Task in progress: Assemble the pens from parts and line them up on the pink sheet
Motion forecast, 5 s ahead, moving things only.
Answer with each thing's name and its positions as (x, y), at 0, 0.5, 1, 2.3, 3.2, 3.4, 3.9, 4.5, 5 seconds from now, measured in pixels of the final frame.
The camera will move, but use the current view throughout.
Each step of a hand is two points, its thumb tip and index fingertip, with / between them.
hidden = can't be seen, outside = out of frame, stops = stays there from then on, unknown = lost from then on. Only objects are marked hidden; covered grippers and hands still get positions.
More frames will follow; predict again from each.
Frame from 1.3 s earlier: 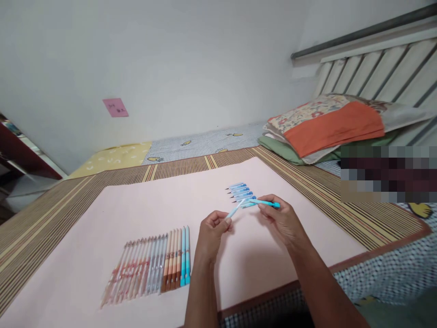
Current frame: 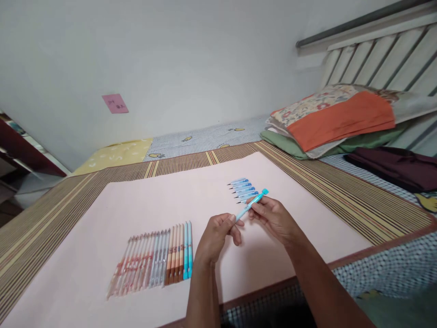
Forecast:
light blue pen front section: (238, 217) (240, 220) (242, 213) (246, 228) (249, 222) (246, 219) (245, 229) (244, 221) (209, 222)
turquoise pen barrel: (257, 200) (257, 198) (249, 192) (250, 196) (257, 199) (253, 199) (252, 199) (251, 211) (221, 231)
left hand: (236, 213)/(246, 224) (238, 213)/(247, 229) (248, 215)/(245, 225) (246, 214)/(256, 224) (253, 219)/(252, 229) (249, 217)/(250, 227) (247, 215)/(258, 228) (243, 221)/(247, 231) (154, 208)/(161, 205)
right hand: (253, 204)/(247, 202) (248, 207)/(247, 207) (251, 198)/(243, 201) (249, 203)/(241, 206) (262, 193)/(253, 184) (258, 195)/(250, 185) (260, 193)/(255, 181) (259, 213)/(245, 208) (224, 236)/(225, 237)

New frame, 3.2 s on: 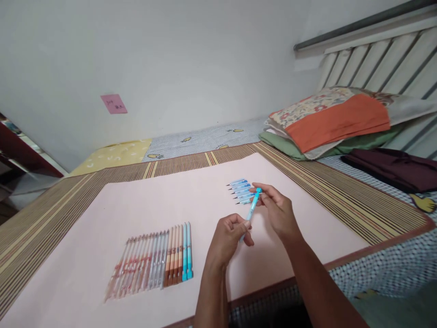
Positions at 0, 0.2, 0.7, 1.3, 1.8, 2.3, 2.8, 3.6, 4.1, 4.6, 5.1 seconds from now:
light blue pen front section: (248, 222) (245, 220) (244, 230) (243, 221) (207, 223) (197, 232) (190, 237) stops
turquoise pen barrel: (255, 200) (252, 200) (251, 200) (249, 212) (218, 232) (199, 260) (191, 268) (191, 266) (188, 263) stops
left hand: (252, 220)/(251, 229) (248, 217)/(249, 227) (246, 216)/(257, 228) (242, 221)/(246, 232) (153, 209)/(160, 206) (118, 223)/(125, 221) (120, 223)/(125, 221) (137, 217)/(142, 216) (137, 218)/(142, 215) (142, 215)/(146, 214) (140, 215)/(145, 214)
right hand: (261, 194)/(252, 184) (257, 196)/(249, 185) (259, 193)/(253, 182) (257, 213)/(243, 208) (223, 236)/(224, 237) (197, 250)/(201, 241) (208, 275)/(199, 270) (207, 277)/(197, 275) (218, 237)/(212, 240) (211, 249)/(199, 249) (206, 246)/(196, 244)

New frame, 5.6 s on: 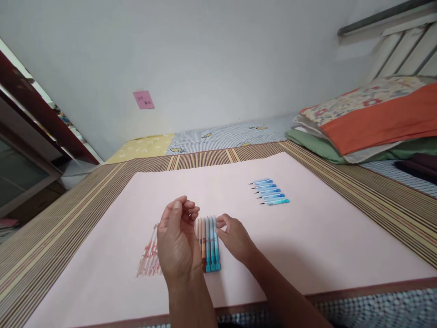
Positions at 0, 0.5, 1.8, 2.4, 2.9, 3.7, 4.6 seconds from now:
light blue pen front section: (268, 202) (268, 202) (268, 202) (268, 202) (271, 205) (256, 206) (243, 207)
turquoise pen barrel: (281, 202) (281, 202) (281, 202) (281, 202) (285, 207) hidden (286, 212)
left hand: (181, 200)/(183, 200) (183, 200)/(186, 199) (236, 198)/(234, 201) (238, 198)/(238, 201) (239, 199)/(239, 203) (259, 201)/(255, 206) (238, 207)/(241, 209)
right hand: (219, 230)/(216, 223) (218, 228)/(216, 223) (286, 203)/(280, 208) (284, 200)/(278, 198) (285, 210)/(276, 205) (268, 210)/(264, 208) (291, 200)/(292, 202)

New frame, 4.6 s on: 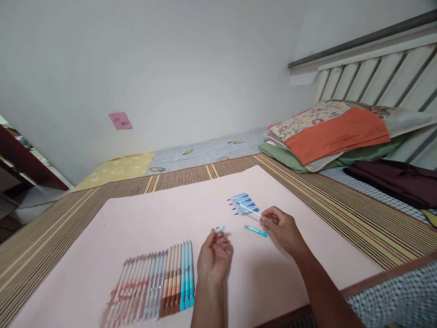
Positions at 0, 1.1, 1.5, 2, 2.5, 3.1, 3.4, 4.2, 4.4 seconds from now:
light blue pen front section: (219, 230) (219, 226) (221, 225) (220, 227) (211, 218) (220, 227) (218, 231) (215, 233) (215, 233)
turquoise pen barrel: (256, 231) (256, 231) (255, 230) (254, 230) (253, 230) (246, 222) (231, 221) stops
thin white pen refill: (250, 210) (238, 220) (236, 224) (235, 225) (210, 206) (218, 216) (215, 222) (211, 223) (212, 223)
left hand: (215, 229)/(217, 231) (211, 224)/(213, 226) (222, 226)/(221, 219) (219, 223)/(220, 225) (212, 227)/(210, 221) (230, 230)/(230, 232) (234, 229)/(233, 228) (228, 230)/(226, 229) (229, 229)/(226, 229)
right hand: (261, 217)/(262, 219) (253, 216)/(251, 218) (246, 219)/(245, 221) (244, 216)/(243, 227) (260, 232)/(257, 232) (246, 223)/(244, 221) (230, 226)/(226, 223) (246, 224)/(244, 229) (246, 222)/(245, 225)

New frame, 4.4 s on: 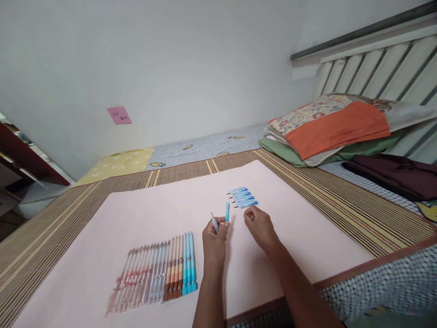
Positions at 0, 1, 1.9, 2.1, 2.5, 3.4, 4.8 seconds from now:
light blue pen front section: (215, 224) (228, 227) (221, 225) (219, 225) (217, 224) (236, 222) (245, 222)
turquoise pen barrel: (227, 212) (239, 218) (238, 221) (233, 227) (235, 216) (256, 204) (250, 204)
thin white pen refill: (212, 215) hidden hidden hidden hidden (241, 215) hidden
left hand: (228, 220)/(226, 221) (238, 226)/(239, 228) (235, 219)/(231, 219) (231, 219)/(230, 220) (231, 218)/(229, 216) (237, 221)/(242, 228) (246, 222)/(251, 233)
right hand: (245, 214)/(244, 217) (247, 209)/(244, 211) (236, 221)/(236, 224) (233, 227)/(230, 228) (236, 214)/(233, 216) (255, 202)/(251, 202) (246, 213)/(246, 215)

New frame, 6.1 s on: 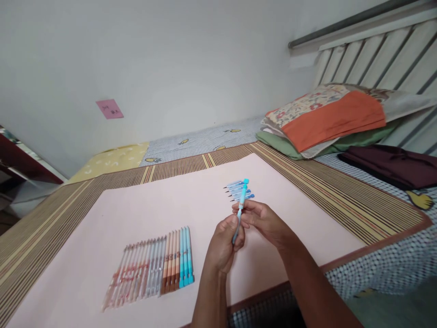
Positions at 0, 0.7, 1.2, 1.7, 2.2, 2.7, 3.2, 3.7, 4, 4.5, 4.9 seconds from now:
light blue pen front section: (236, 231) (237, 231) (231, 224) (237, 214) (240, 227) (243, 231) (238, 224) (240, 227) (240, 230) (238, 225) (220, 214)
turquoise pen barrel: (244, 192) (243, 198) (240, 197) (240, 196) (243, 197) (245, 196) (242, 194) (248, 200) (249, 201) (253, 202) (245, 201)
left hand: (237, 213)/(246, 227) (237, 216)/(247, 231) (235, 219)/(232, 211) (239, 213)/(243, 216) (248, 223)/(246, 229) (243, 220)/(251, 230) (243, 219)/(242, 227) (244, 221)/(245, 230) (242, 220)/(248, 231) (239, 218)/(245, 225) (223, 213)/(222, 209)
right hand: (240, 216)/(234, 209) (242, 210)/(233, 212) (227, 211)/(234, 214) (241, 206)/(230, 206) (239, 207)/(240, 213) (240, 207)/(237, 212) (240, 202)/(234, 206) (258, 192)/(249, 185) (256, 193)/(250, 187) (258, 192)/(258, 190) (255, 193)/(255, 196)

